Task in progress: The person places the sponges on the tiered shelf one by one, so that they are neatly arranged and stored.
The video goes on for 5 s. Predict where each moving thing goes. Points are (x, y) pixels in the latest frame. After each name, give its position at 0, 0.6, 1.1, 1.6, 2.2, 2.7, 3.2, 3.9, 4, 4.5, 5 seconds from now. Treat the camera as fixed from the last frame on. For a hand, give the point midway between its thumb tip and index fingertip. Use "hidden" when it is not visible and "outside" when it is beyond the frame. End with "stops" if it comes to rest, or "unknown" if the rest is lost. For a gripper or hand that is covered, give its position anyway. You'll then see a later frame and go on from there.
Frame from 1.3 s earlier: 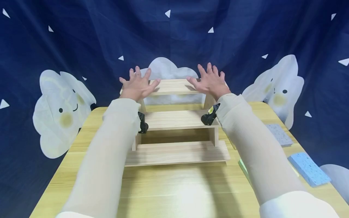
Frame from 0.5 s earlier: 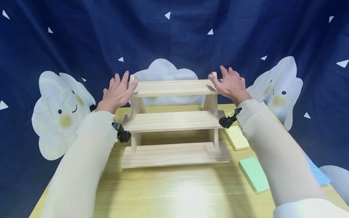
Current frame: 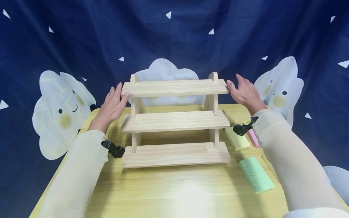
yellow sponge: (238, 139) (238, 139) (238, 139) (235, 137) (236, 137) (237, 135) (244, 129) (247, 114) (244, 112) (212, 109) (179, 92)
left hand: (122, 87) (119, 108) (122, 120) (127, 124) (127, 125) (128, 128) stops
right hand: (233, 76) (245, 96) (243, 121) (241, 132) (238, 139) (241, 136) (247, 130) (252, 118) (249, 114) (216, 108) (183, 91)

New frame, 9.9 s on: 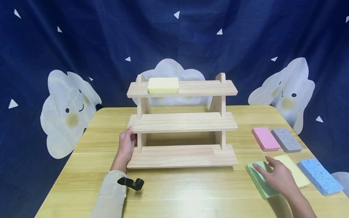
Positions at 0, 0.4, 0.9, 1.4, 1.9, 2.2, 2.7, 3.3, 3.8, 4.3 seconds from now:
green sponge: (263, 179) (262, 178) (262, 178) (262, 165) (253, 151) (244, 138) (234, 124) (221, 105) (214, 95) (209, 88)
right hand: (261, 162) (260, 170) (260, 170) (259, 160) (248, 145) (238, 133) (226, 120) (214, 102) (205, 91) (200, 86)

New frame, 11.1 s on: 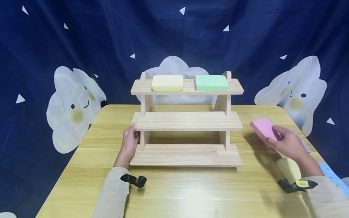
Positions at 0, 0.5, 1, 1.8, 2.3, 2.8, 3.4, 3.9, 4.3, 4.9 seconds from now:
pink sponge: (266, 131) (263, 126) (255, 121) (227, 120) (211, 118) (194, 117) (173, 118) (168, 118) stops
right hand: (270, 133) (268, 127) (259, 125) (231, 122) (214, 118) (196, 117) (175, 118) (169, 118) (168, 118) (171, 117)

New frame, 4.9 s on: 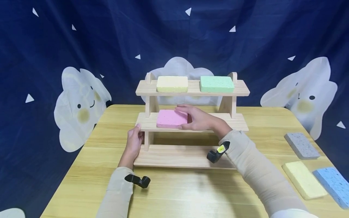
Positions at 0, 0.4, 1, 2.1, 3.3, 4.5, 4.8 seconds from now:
right hand: (176, 118) (183, 116) (199, 119) (235, 128) (275, 150) (305, 175) (304, 176)

